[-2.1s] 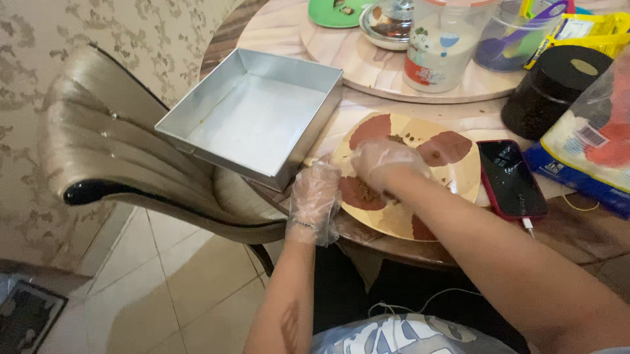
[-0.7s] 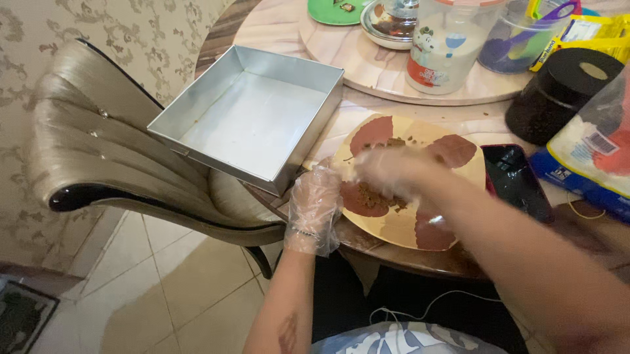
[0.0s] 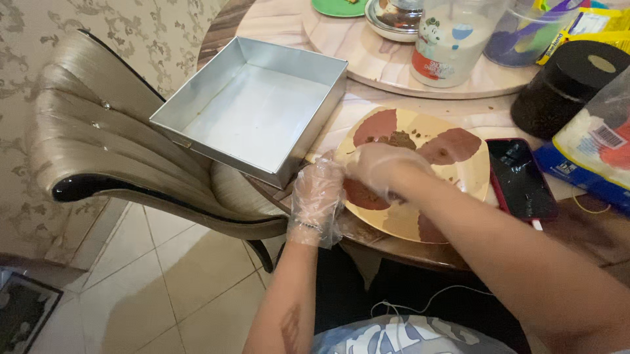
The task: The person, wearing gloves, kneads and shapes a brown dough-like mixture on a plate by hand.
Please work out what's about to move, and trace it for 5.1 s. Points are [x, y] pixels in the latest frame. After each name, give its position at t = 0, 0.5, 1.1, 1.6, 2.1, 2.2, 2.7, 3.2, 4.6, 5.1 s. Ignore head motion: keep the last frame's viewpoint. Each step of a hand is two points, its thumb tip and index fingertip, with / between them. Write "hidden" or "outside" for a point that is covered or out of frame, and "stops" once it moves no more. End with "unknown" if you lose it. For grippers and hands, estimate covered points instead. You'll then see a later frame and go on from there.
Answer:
brown dough mixture: [394, 165] [390, 174] [392, 163] [388, 174] [389, 173] [392, 173] [390, 176] [389, 177] stops
right hand: [351, 164]/[370, 172] [362, 172]/[373, 176] [351, 176]/[378, 183] [358, 163]/[372, 176] [362, 132]/[384, 141] [365, 132]/[383, 148] [376, 149]/[394, 159] [386, 161]/[393, 167] [370, 167]/[380, 175] [370, 168]/[375, 177]

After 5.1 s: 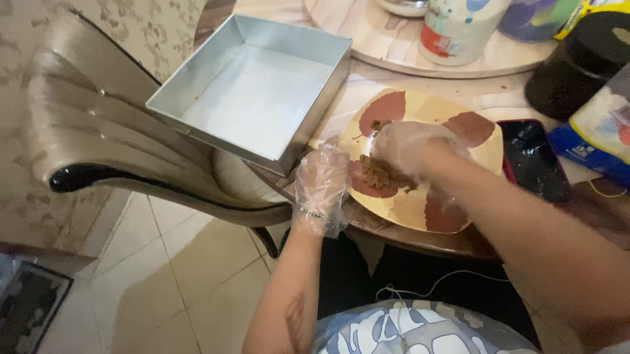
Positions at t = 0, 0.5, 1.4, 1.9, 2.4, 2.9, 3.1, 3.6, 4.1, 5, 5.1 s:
left hand: [347, 147]/[342, 153] [342, 146]/[342, 154] [341, 151]/[340, 165] [340, 145]/[341, 160] [342, 152]/[340, 162] [341, 151]/[334, 157] [347, 156]/[345, 165] [346, 152]/[344, 159] [339, 161]/[344, 154] [346, 159]/[342, 157] [346, 160]/[344, 159]
right hand: [376, 154]/[381, 164] [374, 153]/[376, 160] [363, 151]/[379, 166] [376, 166]/[387, 171] [361, 173]/[376, 174] [403, 149]/[417, 164] [434, 107]/[436, 109] [407, 140]/[390, 137] [453, 197]/[441, 177] [396, 121]/[406, 139] [392, 133]/[400, 145]

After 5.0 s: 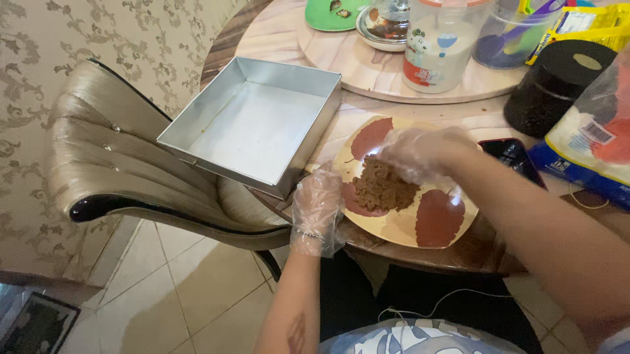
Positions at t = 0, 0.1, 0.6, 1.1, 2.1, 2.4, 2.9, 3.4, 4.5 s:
right hand: [383, 141]/[394, 158] [380, 153]/[389, 164] [386, 175]/[378, 173] [384, 162]/[383, 163] [401, 181]/[395, 174] [398, 201]/[388, 191] [381, 170]/[388, 175] [374, 184]/[378, 189] [360, 149]/[375, 152]

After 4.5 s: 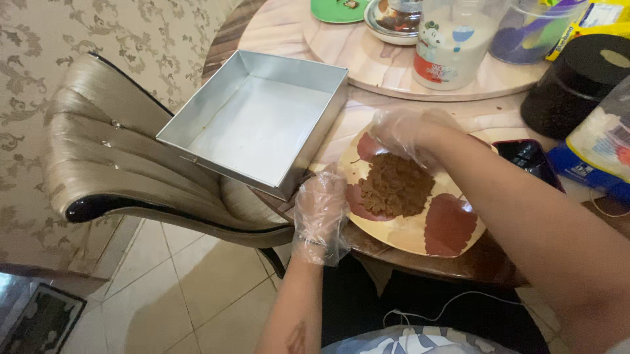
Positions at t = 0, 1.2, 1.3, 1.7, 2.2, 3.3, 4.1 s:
yellow plate with red leaf pattern: [421, 185] [421, 192] [422, 193] [425, 195] [424, 194] [404, 163] [400, 169]
brown dough mixture: [396, 185] [398, 198] [395, 199] [395, 198] [398, 195] [391, 175] [386, 185]
left hand: [347, 170]/[343, 179] [346, 174]/[343, 176] [344, 174]/[342, 179] [345, 172]/[341, 180] [344, 174]/[344, 175] [357, 200]/[355, 192] [377, 227]/[362, 212]
right hand: [365, 151]/[380, 154] [370, 177]/[373, 180] [368, 176]/[375, 182] [374, 164]/[372, 166] [386, 174]/[380, 178] [380, 146]/[383, 151] [356, 165]/[372, 170]

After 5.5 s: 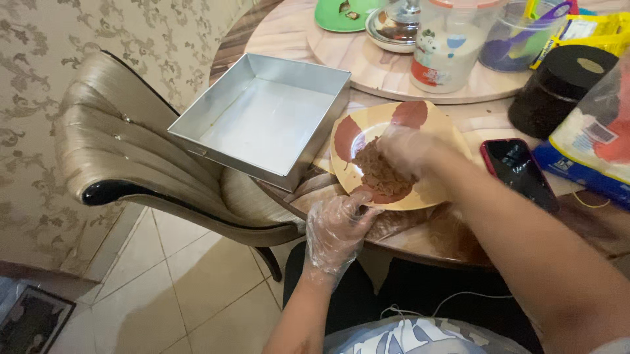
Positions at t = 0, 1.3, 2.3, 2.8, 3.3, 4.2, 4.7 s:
right hand: [376, 146]/[394, 158] [396, 171]/[397, 172] [361, 116]/[368, 132] [352, 135]/[368, 147] [385, 165]/[383, 153] [411, 181]/[406, 167] [392, 134]/[392, 122]

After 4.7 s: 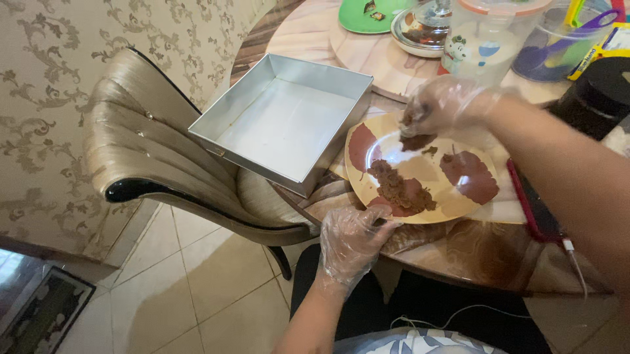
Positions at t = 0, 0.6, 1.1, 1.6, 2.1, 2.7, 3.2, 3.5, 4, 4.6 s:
brown dough mixture: [405, 181] [413, 176] [411, 177] [415, 171] [408, 177] [402, 174] [403, 177] [407, 169] [402, 175] [406, 170]
right hand: [413, 144]/[413, 132] [396, 150]/[413, 155] [396, 135]/[407, 132] [428, 112]/[434, 131] [448, 182]/[444, 169] [396, 184]/[408, 159] [412, 147]/[420, 154] [422, 111]/[436, 117] [394, 147]/[402, 156] [413, 167]/[404, 143]

